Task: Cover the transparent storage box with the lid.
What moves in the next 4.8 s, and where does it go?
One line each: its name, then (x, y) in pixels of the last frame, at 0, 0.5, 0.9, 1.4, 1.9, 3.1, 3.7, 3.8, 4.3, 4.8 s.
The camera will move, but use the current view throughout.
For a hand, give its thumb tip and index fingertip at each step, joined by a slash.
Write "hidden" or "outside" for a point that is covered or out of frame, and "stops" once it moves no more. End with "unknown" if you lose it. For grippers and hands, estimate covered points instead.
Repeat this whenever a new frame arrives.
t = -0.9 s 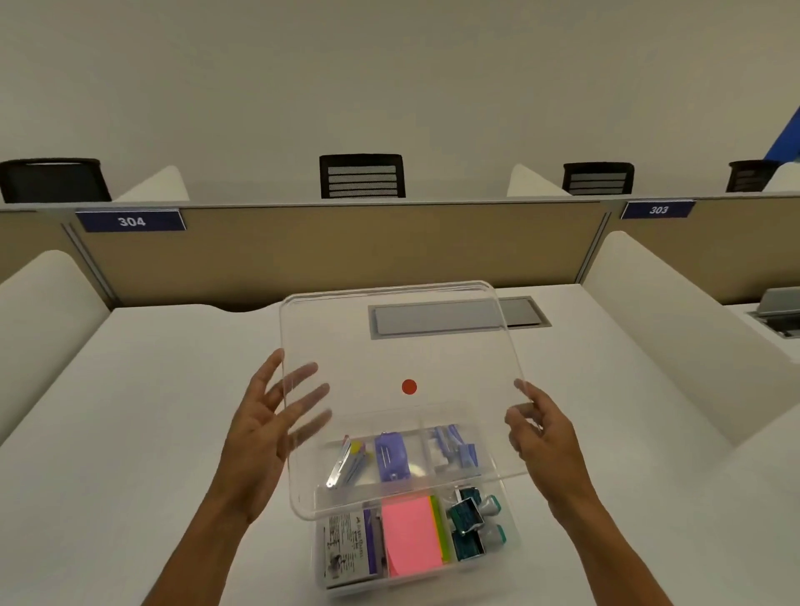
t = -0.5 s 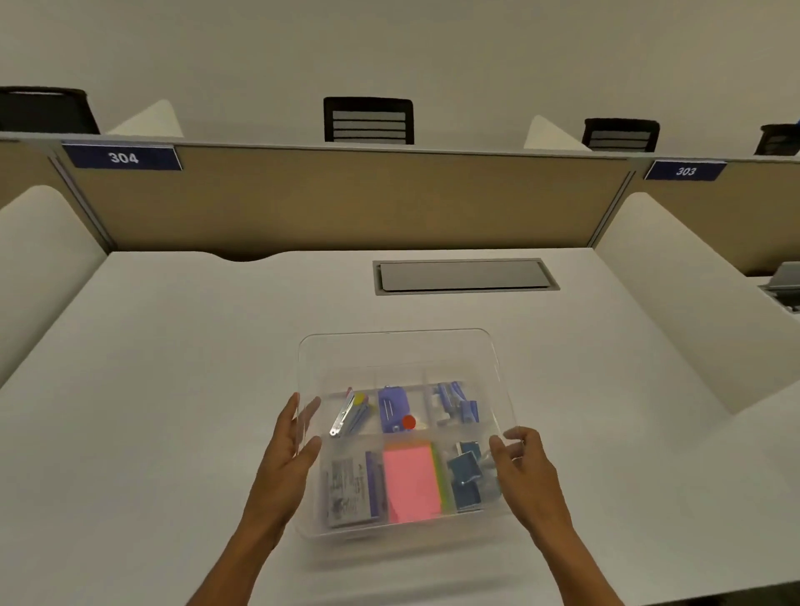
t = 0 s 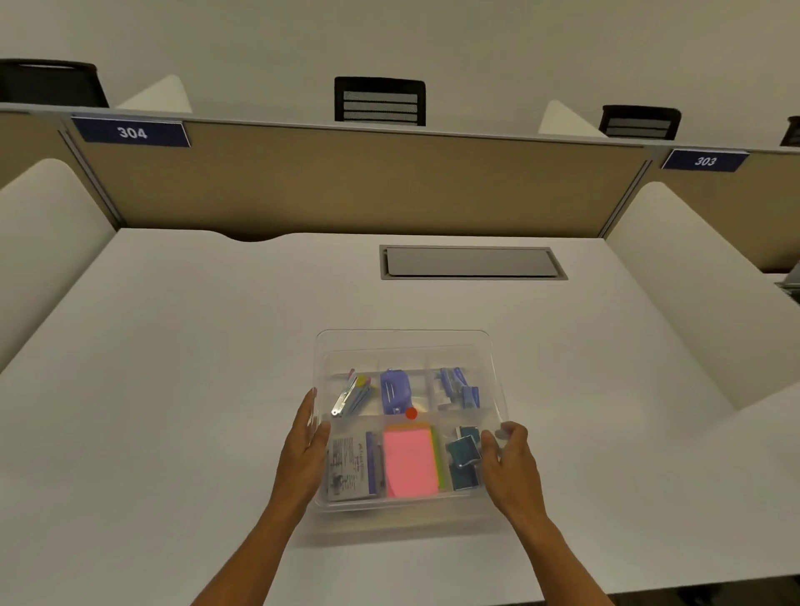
left hand: (330, 420)/(316, 389) (327, 419)/(318, 401) (339, 428)/(317, 403) (380, 432)/(347, 389) (377, 425)/(332, 388) (388, 387)/(350, 349) (382, 374)/(350, 343) (381, 373)/(355, 345) (368, 424)/(336, 385) (367, 423)/(337, 385)
right hand: (484, 434)/(499, 423) (483, 428)/(497, 419) (479, 418)/(499, 408) (447, 430)/(477, 387) (438, 437)/(476, 388) (434, 398)/(463, 354) (426, 392)/(454, 349) (427, 389)/(454, 347) (445, 422)/(477, 383) (447, 421)/(478, 382)

